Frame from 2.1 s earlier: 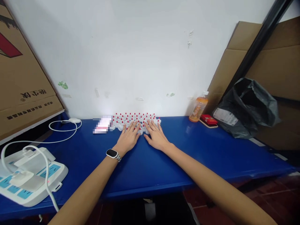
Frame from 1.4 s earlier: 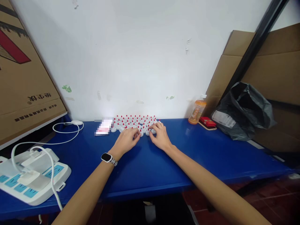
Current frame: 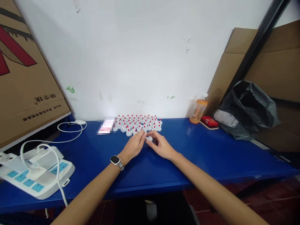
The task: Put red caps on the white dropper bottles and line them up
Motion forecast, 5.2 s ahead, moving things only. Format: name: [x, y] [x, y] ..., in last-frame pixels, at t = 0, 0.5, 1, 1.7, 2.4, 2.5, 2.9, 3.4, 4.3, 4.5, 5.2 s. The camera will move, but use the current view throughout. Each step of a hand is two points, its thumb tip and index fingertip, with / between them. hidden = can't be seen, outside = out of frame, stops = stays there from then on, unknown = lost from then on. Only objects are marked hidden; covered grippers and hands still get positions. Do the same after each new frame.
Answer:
white dropper nozzle cap: [150, 139] [150, 140] [159, 134] [151, 139] [146, 140] stops
white dropper nozzle cap: hidden hidden hidden hidden [139, 133] [139, 133] [147, 127] [149, 137] [151, 136] [152, 139] [147, 139]
left hand: [147, 135]/[146, 140] [148, 136]/[147, 142] [142, 130]/[141, 138] [142, 142]/[142, 139] [139, 136]/[139, 140] [139, 136]/[139, 139] [140, 132]/[140, 136] [146, 136]/[145, 141] [143, 135]/[144, 136] [142, 136]/[144, 136] [133, 131]/[134, 131]
right hand: [148, 141]/[147, 137] [149, 134]/[150, 141] [154, 134]/[153, 134] [146, 140]/[146, 134] [142, 131]/[143, 130] [142, 132]/[143, 132] [152, 126]/[152, 127] [148, 139]/[147, 137] [151, 133]/[152, 134] [152, 134]/[151, 135] [146, 128]/[145, 127]

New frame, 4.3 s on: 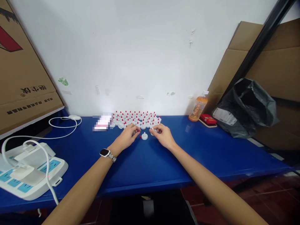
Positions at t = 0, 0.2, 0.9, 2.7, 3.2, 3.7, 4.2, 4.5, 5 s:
white dropper nozzle cap: [144, 136] [144, 136] [144, 136] [144, 136] [144, 136] [144, 137] [135, 141] stops
white dropper nozzle cap: hidden hidden [143, 127] [153, 130] [157, 127] [155, 130] [152, 137] [149, 138] [144, 140]
left hand: [141, 132]/[142, 133] [140, 133]/[142, 133] [130, 128]/[131, 127] [139, 121]/[137, 130] [142, 132]/[142, 131] [146, 134]/[147, 135] [138, 138]/[137, 139] [136, 139]/[136, 140] [137, 139]/[135, 140]
right hand: [150, 130]/[151, 131] [151, 131]/[150, 132] [145, 125]/[144, 123] [153, 120]/[151, 116] [157, 122]/[156, 122] [154, 128]/[150, 126] [151, 136]/[145, 132] [148, 139]/[142, 131] [142, 139]/[141, 135]

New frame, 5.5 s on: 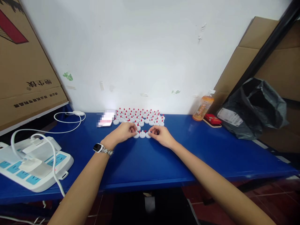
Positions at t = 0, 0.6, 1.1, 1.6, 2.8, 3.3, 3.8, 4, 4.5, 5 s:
white dropper nozzle cap: hidden [138, 127] [148, 121] [158, 117] [151, 131] stops
left hand: [138, 134]/[137, 133] [133, 122]/[133, 123] [145, 121]/[145, 123] [156, 118]/[153, 124] [141, 122]/[141, 125] [144, 119]/[144, 121] [151, 122]/[149, 126] [150, 120]/[149, 126] [149, 118]/[145, 125] [143, 113]/[141, 122]
right hand: [148, 134]/[149, 133] [137, 126]/[138, 126] [151, 116]/[147, 117] [158, 113]/[155, 109] [153, 122]/[152, 120] [151, 116]/[150, 116] [151, 115]/[149, 117] [151, 114]/[150, 117] [151, 116]/[149, 118] [155, 115]/[152, 116]

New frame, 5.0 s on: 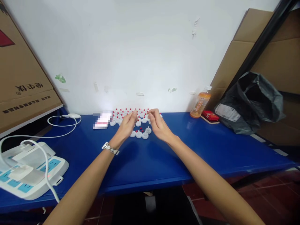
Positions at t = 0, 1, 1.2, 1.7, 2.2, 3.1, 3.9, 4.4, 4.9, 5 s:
white dropper nozzle cap: [151, 121] [145, 126] stops
white dropper nozzle cap: hidden hidden hidden [140, 119] [147, 123] [155, 119] [144, 119] [138, 126] stops
left hand: [138, 113]/[137, 122] [135, 121]/[134, 124] [135, 122]/[134, 125] [136, 120]/[135, 123] [144, 122]/[142, 125] [138, 117]/[137, 121] [132, 119]/[131, 120] [126, 119]/[127, 121] [127, 116]/[127, 120] [129, 115]/[129, 119]
right hand: [150, 114]/[148, 115] [144, 123]/[146, 124] [141, 122]/[143, 121] [141, 115]/[141, 116] [143, 123]/[142, 120] [152, 122]/[153, 117] [143, 119]/[143, 119] [135, 123]/[136, 121] [134, 116]/[135, 117] [136, 115]/[136, 116]

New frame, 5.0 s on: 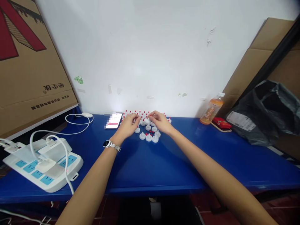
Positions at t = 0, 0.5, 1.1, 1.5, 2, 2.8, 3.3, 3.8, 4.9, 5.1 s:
white dropper nozzle cap: [147, 121] [159, 126] [160, 124] [158, 122] [165, 122] [188, 145] [179, 141] [143, 125] [144, 127] [144, 128]
white dropper nozzle cap: hidden hidden hidden hidden hidden hidden hidden hidden [156, 123] [164, 119]
left hand: [141, 117]/[141, 121] [156, 123]/[154, 126] [156, 121]/[153, 127] [154, 119]/[151, 127] [152, 122]/[150, 127] [153, 125]/[151, 128] [159, 125]/[157, 129] [139, 125]/[138, 125] [152, 117]/[149, 126] [141, 112]/[139, 122]
right hand: [148, 117]/[148, 118] [158, 116]/[155, 119] [159, 116]/[159, 122] [157, 123]/[158, 122] [162, 121]/[161, 120] [181, 118]/[176, 125] [178, 138]/[178, 139] [145, 123]/[143, 124] [155, 126]/[153, 121] [164, 121]/[162, 117]

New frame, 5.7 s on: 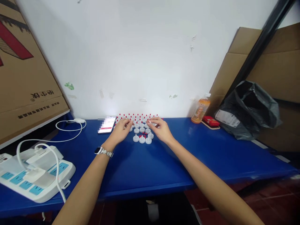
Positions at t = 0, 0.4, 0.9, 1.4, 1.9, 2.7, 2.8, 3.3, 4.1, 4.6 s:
white dropper nozzle cap: [148, 124] [132, 132] [131, 134] [131, 134] [131, 134] [131, 134] hidden hidden hidden hidden
white dropper nozzle cap: hidden hidden [124, 128] [133, 125] [148, 125] [160, 126] [160, 126] [160, 134] [154, 138] [154, 138]
left hand: [134, 121]/[134, 126] [126, 121]/[126, 124] [117, 126]/[120, 125] [128, 119]/[131, 124] [144, 124]/[143, 128] [142, 115]/[138, 122] [144, 121]/[141, 125] [146, 128]/[145, 131] [142, 128]/[142, 131] [143, 125]/[143, 128]
right hand: [148, 123]/[147, 122] [132, 131]/[129, 132] [124, 129]/[126, 126] [134, 123]/[135, 125] [150, 123]/[147, 124] [159, 128]/[160, 123] [160, 128]/[161, 124] [159, 137]/[159, 134] [159, 135]/[157, 132] [158, 124]/[156, 124]

